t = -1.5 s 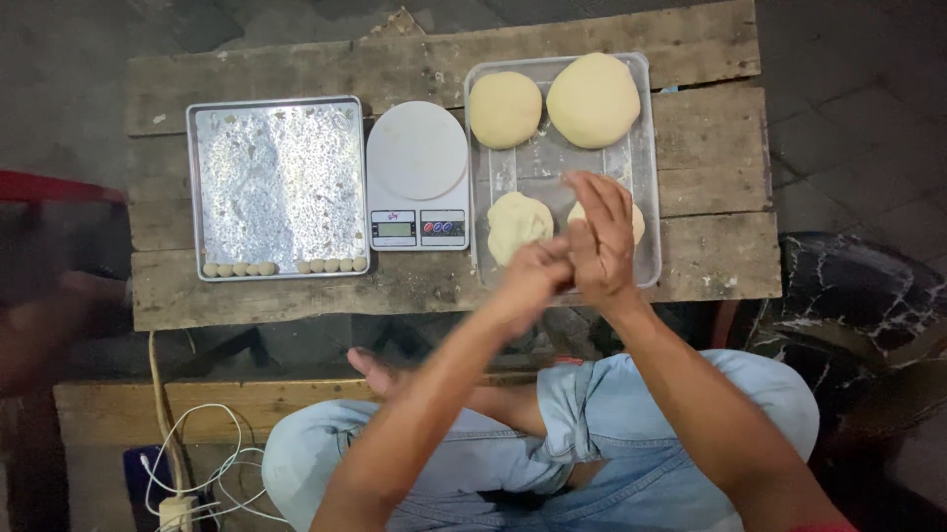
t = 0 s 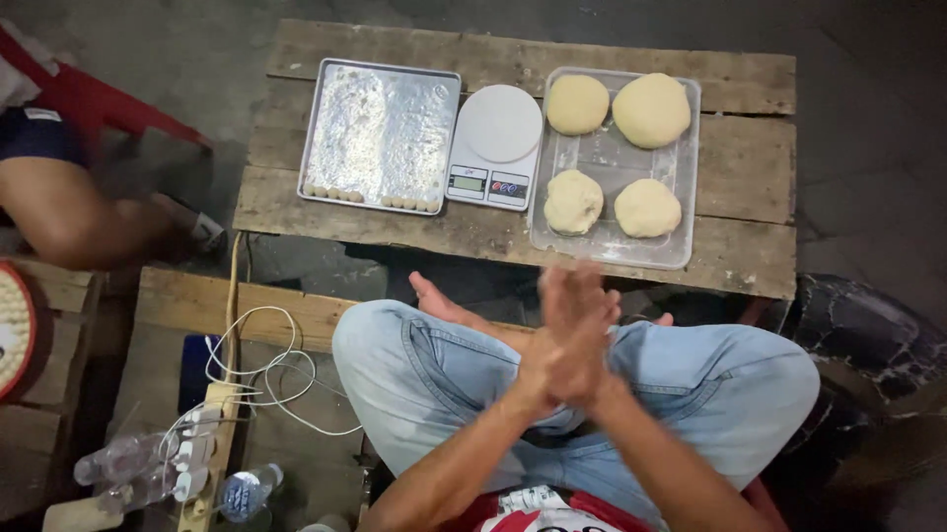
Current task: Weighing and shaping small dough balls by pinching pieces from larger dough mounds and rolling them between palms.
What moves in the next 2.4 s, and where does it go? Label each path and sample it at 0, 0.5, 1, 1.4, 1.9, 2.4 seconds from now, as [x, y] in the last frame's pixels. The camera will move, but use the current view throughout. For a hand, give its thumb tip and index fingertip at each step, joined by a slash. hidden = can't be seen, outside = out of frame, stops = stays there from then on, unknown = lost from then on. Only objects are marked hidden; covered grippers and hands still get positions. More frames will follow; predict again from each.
small dough ball: hidden hidden [455, 208] [415, 200] [377, 192] [376, 194]
left hand: [571, 347]/[570, 317] [565, 324]/[568, 277] [478, 221]/[472, 201] [365, 189]/[382, 176] [363, 200]/[377, 185] [351, 196]/[370, 171]
right hand: [584, 338]/[584, 287] [530, 351]/[543, 280] [670, 246]/[685, 211] [687, 215]/[679, 207] [679, 216]/[670, 213] [677, 216]/[671, 213]

